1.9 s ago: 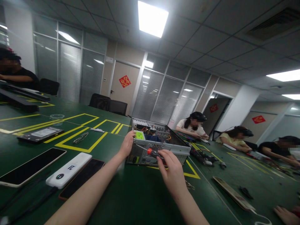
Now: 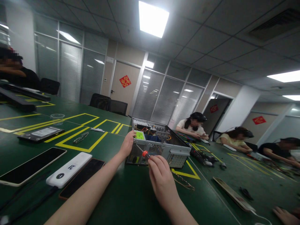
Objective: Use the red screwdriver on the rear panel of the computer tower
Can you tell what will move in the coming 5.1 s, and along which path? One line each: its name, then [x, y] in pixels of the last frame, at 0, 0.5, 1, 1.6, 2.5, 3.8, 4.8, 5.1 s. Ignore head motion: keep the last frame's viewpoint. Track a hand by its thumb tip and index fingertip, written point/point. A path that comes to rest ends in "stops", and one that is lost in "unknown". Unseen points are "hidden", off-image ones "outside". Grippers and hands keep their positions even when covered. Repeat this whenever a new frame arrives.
red and black screwdriver: [146, 154] [145, 156] [142, 159] [139, 158] [141, 156] [144, 155] [157, 159] [156, 157]
right hand: [151, 168]/[143, 160] [148, 172]/[141, 166] [148, 175]/[140, 164] [140, 176]/[133, 167] [146, 173]/[140, 164] [148, 167]/[143, 160] [163, 170]/[159, 160] [162, 167]/[159, 157]

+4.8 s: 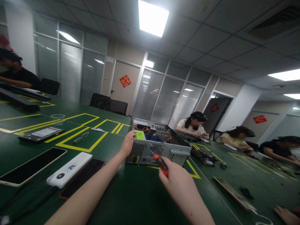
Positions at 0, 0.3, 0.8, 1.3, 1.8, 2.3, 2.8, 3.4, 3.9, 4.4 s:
right hand: [163, 169]/[160, 160] [162, 167]/[159, 157] [162, 168]/[159, 158] [161, 168]/[159, 159] [159, 161]/[160, 163] [158, 161]/[159, 163] [159, 162]/[160, 161] [161, 162]/[160, 159] [160, 161]/[159, 158] [164, 159]/[160, 159]

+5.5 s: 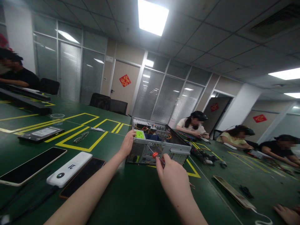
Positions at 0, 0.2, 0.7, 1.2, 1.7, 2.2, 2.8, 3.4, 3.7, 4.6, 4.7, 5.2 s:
red and black screwdriver: [155, 155] [154, 157] [154, 155] [153, 157] [156, 157] [143, 186] [152, 177] [153, 178] [153, 177] [144, 183] [143, 183] [146, 182]
right hand: [158, 159]/[160, 160] [159, 171]/[155, 159] [158, 167]/[157, 155] [156, 170]/[154, 160] [159, 164]/[161, 165] [149, 191]/[148, 192] [154, 180]/[154, 183] [155, 180]/[156, 184] [155, 180]/[156, 183] [151, 199]/[146, 191] [148, 200]/[143, 193] [146, 187]/[142, 190]

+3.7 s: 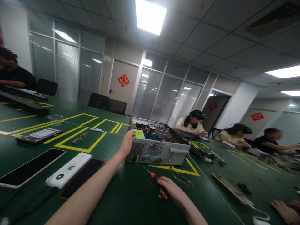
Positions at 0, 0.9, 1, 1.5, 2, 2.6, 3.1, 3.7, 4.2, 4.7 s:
red and black screwdriver: [153, 176] [145, 183] [143, 183] [146, 181] [145, 178] [141, 180] [142, 182] [146, 180] [136, 182] [135, 180]
right hand: [155, 180]/[156, 182] [151, 198]/[146, 190] [148, 199]/[143, 192] [146, 186]/[142, 190] [146, 187]/[143, 191] [146, 193]/[139, 188] [146, 195]/[140, 194] [147, 182]/[142, 186] [136, 185]/[133, 191] [135, 182]/[132, 187]

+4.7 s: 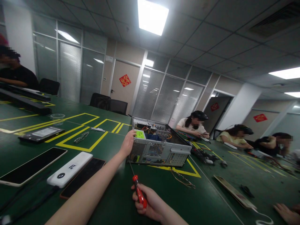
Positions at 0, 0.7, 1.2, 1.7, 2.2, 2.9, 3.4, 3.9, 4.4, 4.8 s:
red and black screwdriver: [135, 180] [131, 181] [133, 180] [131, 179] [129, 181] [131, 181] [129, 184] [141, 186] [141, 184] [141, 183]
right hand: [136, 182]/[132, 188] [134, 205]/[127, 188] [130, 185]/[129, 192] [130, 195]/[126, 192] [133, 203]/[125, 186] [133, 193]/[126, 188] [130, 206]/[125, 192] [143, 195]/[136, 193] [143, 194]/[136, 192] [143, 192]/[137, 190]

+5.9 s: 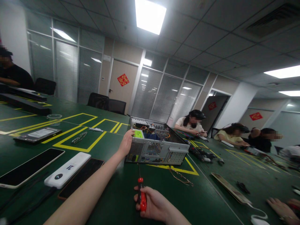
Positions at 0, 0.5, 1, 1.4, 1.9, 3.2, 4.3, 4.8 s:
right hand: [140, 188]/[136, 189] [148, 181]/[144, 185] [148, 181]/[144, 185] [149, 178]/[145, 184] [149, 180]/[144, 186] [147, 179]/[146, 185] [148, 180]/[142, 184] [147, 180]/[142, 185]

